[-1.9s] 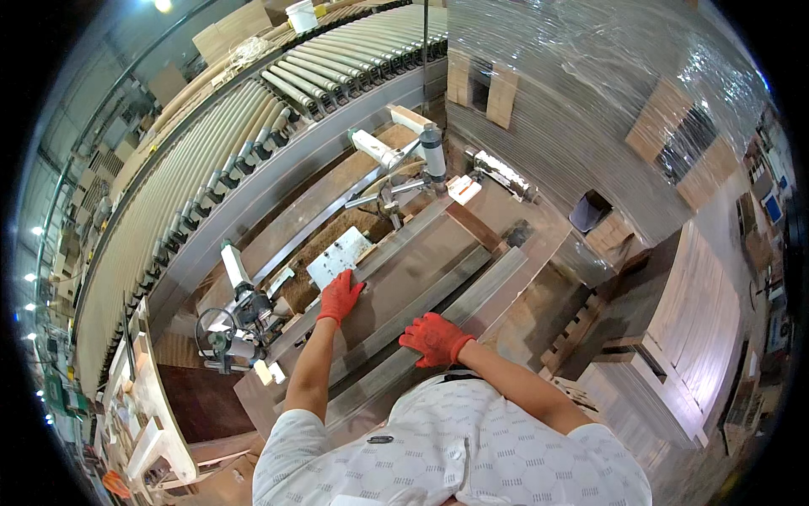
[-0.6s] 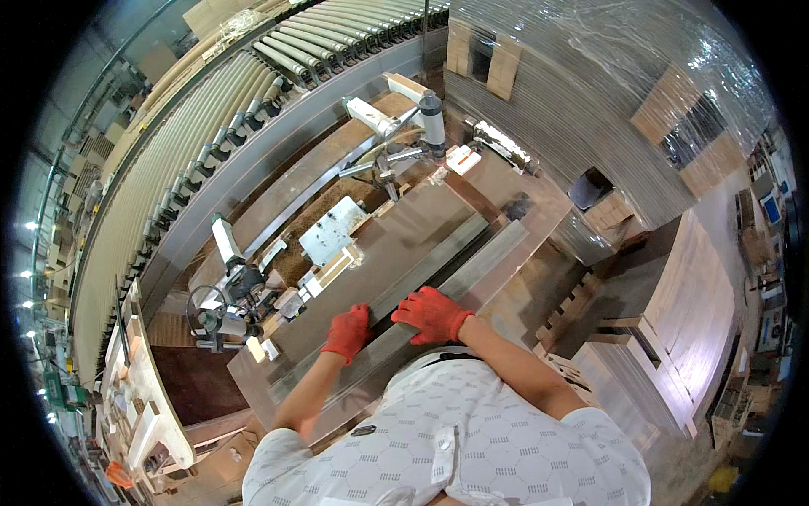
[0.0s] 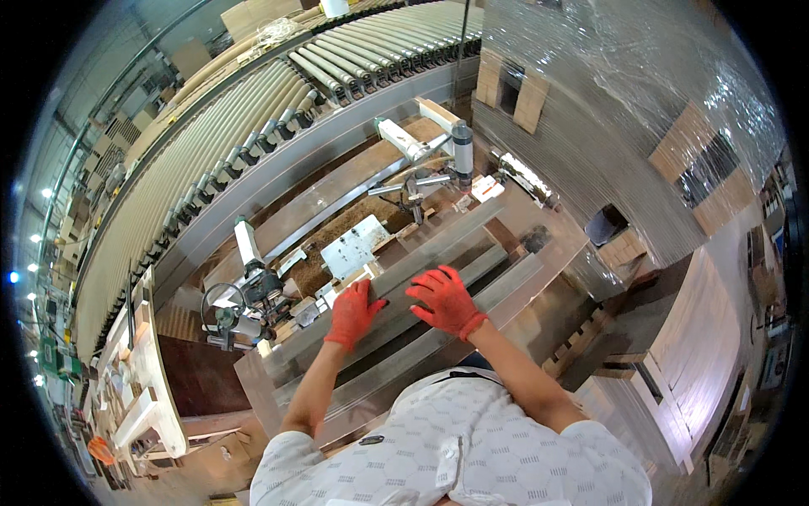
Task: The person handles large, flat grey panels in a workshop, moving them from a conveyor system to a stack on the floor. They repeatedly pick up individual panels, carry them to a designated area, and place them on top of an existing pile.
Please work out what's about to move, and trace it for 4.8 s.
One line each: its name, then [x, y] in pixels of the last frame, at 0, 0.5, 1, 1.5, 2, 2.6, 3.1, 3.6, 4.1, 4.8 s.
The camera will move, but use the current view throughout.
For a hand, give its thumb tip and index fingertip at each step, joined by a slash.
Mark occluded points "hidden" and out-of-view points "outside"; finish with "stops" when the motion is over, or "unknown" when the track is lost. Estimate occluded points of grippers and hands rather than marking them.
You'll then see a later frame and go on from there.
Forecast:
long grey wood-grain strip: [387, 283] [375, 275] [367, 282] [367, 275] [372, 271] [373, 271] [376, 264] [372, 268] [375, 262] [373, 269]
left hand: [384, 301]/[369, 284] [382, 287]/[372, 267] [379, 285]/[368, 269] [384, 274]/[368, 264] [389, 269]/[375, 259] [394, 266]/[375, 268] [391, 268]/[371, 267] [385, 270]/[365, 269] [385, 266]/[366, 268] [379, 276]/[368, 261]
right hand: [414, 311]/[409, 293] [432, 328]/[430, 319] [433, 327]/[431, 318] [441, 322]/[438, 314] [434, 325]/[434, 320] [436, 327]/[436, 322] [431, 356]/[427, 327] [433, 353]/[425, 330] [435, 349]/[426, 327] [440, 351]/[431, 328]

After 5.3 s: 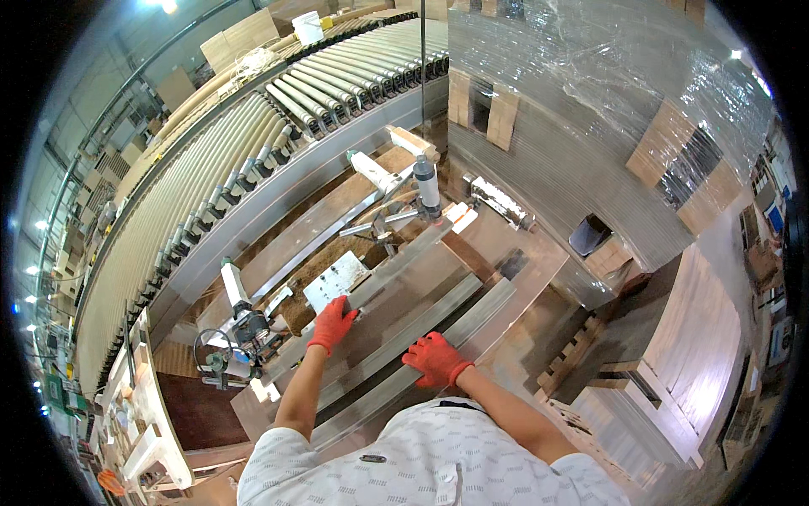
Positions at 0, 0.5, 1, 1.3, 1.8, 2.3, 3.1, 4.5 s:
long grey wood-grain strip: [356, 299] [375, 358] [368, 369] [374, 363] [384, 352] stops
long grey wood-grain strip: [404, 377] [404, 377] [404, 377] [392, 368] [355, 315] [360, 306] [346, 297] [355, 299]
left hand: [356, 312]/[345, 298] [372, 384]/[361, 362] [386, 370]/[368, 349] [401, 379]/[384, 357] [357, 329]/[345, 312] [358, 315]/[347, 303] [349, 307]/[336, 299] [363, 306]/[347, 306]
right hand: [420, 382]/[409, 360] [420, 385]/[408, 363] [425, 384]/[414, 362] [418, 360]/[407, 338] [414, 354]/[413, 333] [417, 354]/[419, 336] [402, 371]/[404, 370] [425, 371]/[415, 362]

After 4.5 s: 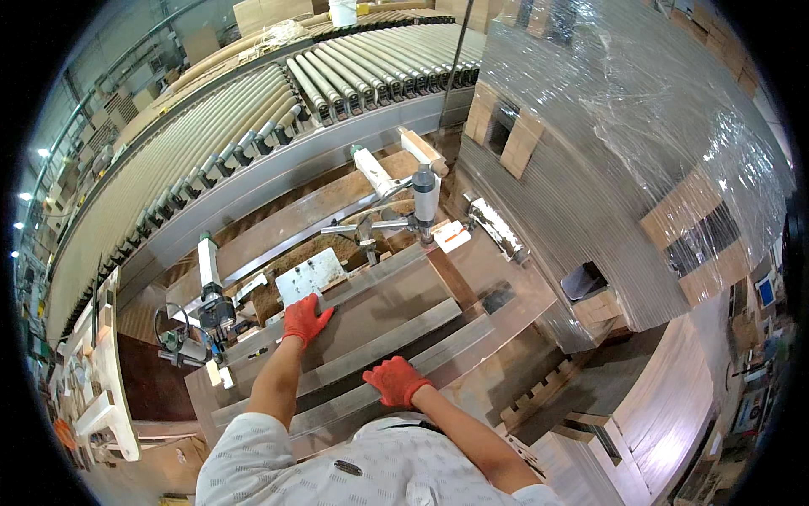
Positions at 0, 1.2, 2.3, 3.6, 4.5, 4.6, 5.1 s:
long grey wood-grain strip: [326, 301] [322, 299] [339, 323] [342, 359] stops
long grey wood-grain strip: [372, 390] [372, 390] [372, 390] [321, 313] [324, 301] stops
left hand: [332, 311]/[316, 307] [326, 310]/[316, 293] [340, 345]/[332, 323] [315, 334]/[301, 315] [319, 315]/[307, 301] [321, 316]/[308, 305] [341, 307]/[319, 295]
right hand: [385, 392]/[376, 381] [385, 395]/[376, 380] [385, 401]/[375, 383] [378, 370]/[379, 348] [373, 404]/[367, 384] [375, 412]/[363, 388] [393, 398]/[381, 376]

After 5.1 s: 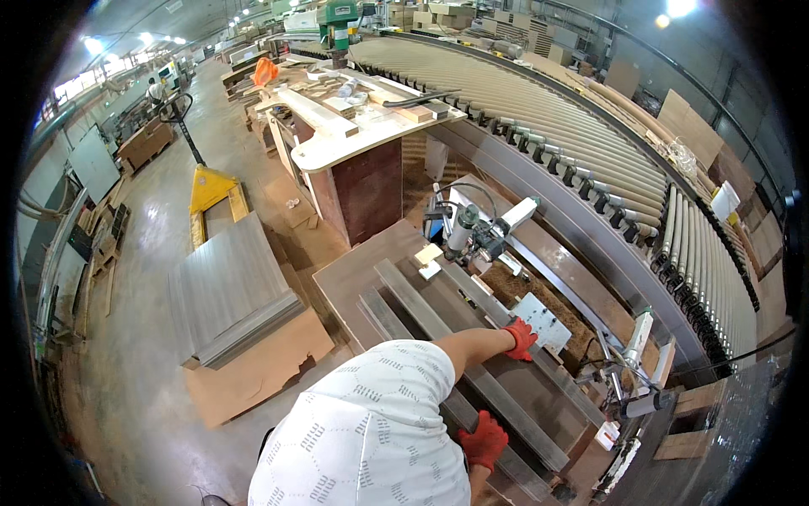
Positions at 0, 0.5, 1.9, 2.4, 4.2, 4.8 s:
long grey wood-grain strip: [525, 339] [525, 342] [524, 339] [522, 341] [469, 368] [474, 371]
long grey wood-grain strip: [454, 404] [454, 404] [454, 404] [454, 404] [454, 404] [526, 374]
left hand: [529, 362]/[531, 337] [530, 367]/[536, 340] [529, 361]/[533, 337] [528, 361]/[531, 340] [463, 372]/[482, 358] [498, 370]/[513, 351]
right hand: [461, 432]/[481, 418] [461, 436]/[480, 422] [464, 428]/[481, 415] [464, 431]/[480, 417] [453, 425]/[474, 411] [517, 412]/[538, 407]

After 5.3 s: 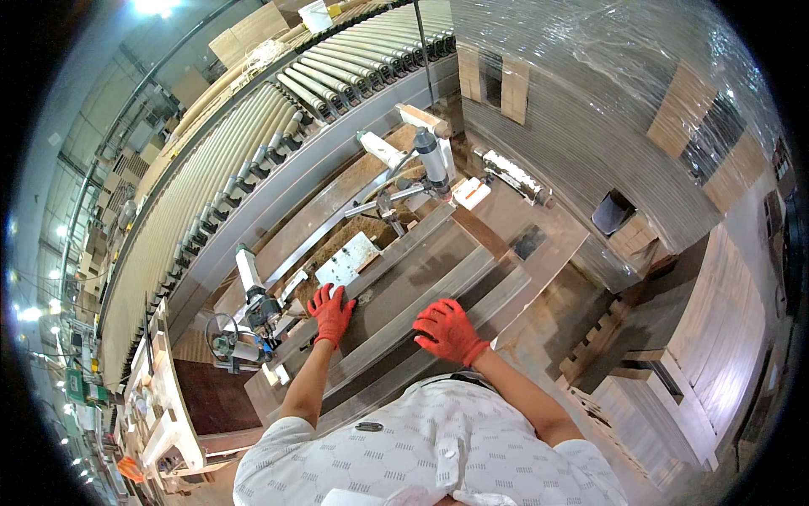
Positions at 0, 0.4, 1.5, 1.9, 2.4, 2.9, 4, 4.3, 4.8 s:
long grey wood-grain strip: [355, 287] [362, 282] [365, 284] [364, 278] [358, 278] [359, 278] [359, 282] [352, 284] [373, 319]
left hand: [354, 304]/[342, 289] [365, 292]/[353, 280] [369, 294]/[356, 281] [369, 289]/[355, 279] [367, 285]/[351, 276] [367, 288]/[352, 276] [360, 294]/[350, 280] [356, 297]/[346, 283] [362, 345]/[352, 323]
right hand: [418, 343]/[417, 329] [419, 376]/[419, 363] [432, 372]/[417, 349] [429, 366]/[414, 343] [425, 364]/[410, 340] [425, 366]/[409, 341] [430, 368]/[416, 345] stops

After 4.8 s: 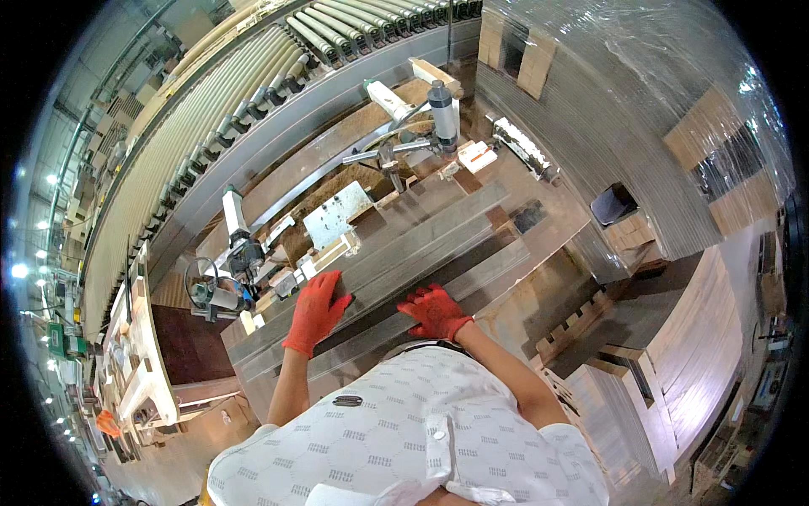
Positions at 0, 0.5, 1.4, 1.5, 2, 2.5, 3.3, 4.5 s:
long grey wood-grain strip: [362, 273] [363, 297] [379, 283] stops
long grey wood-grain strip: [398, 324] [398, 324] [350, 244] [351, 243] [353, 230] [362, 226] [348, 227] [356, 232]
left hand: [347, 300]/[339, 275] [346, 325]/[337, 302] [349, 265]/[337, 245] [351, 261]/[340, 242] [351, 245]/[340, 230] [358, 240]/[340, 232] [347, 237]/[333, 229] [368, 234]/[350, 224]
right hand: [413, 334]/[403, 308] [413, 334]/[400, 309] [421, 298]/[422, 282] [424, 302]/[425, 287] [416, 320]/[416, 305] [419, 339]/[404, 311] [410, 332]/[402, 303] [420, 322]/[414, 293]

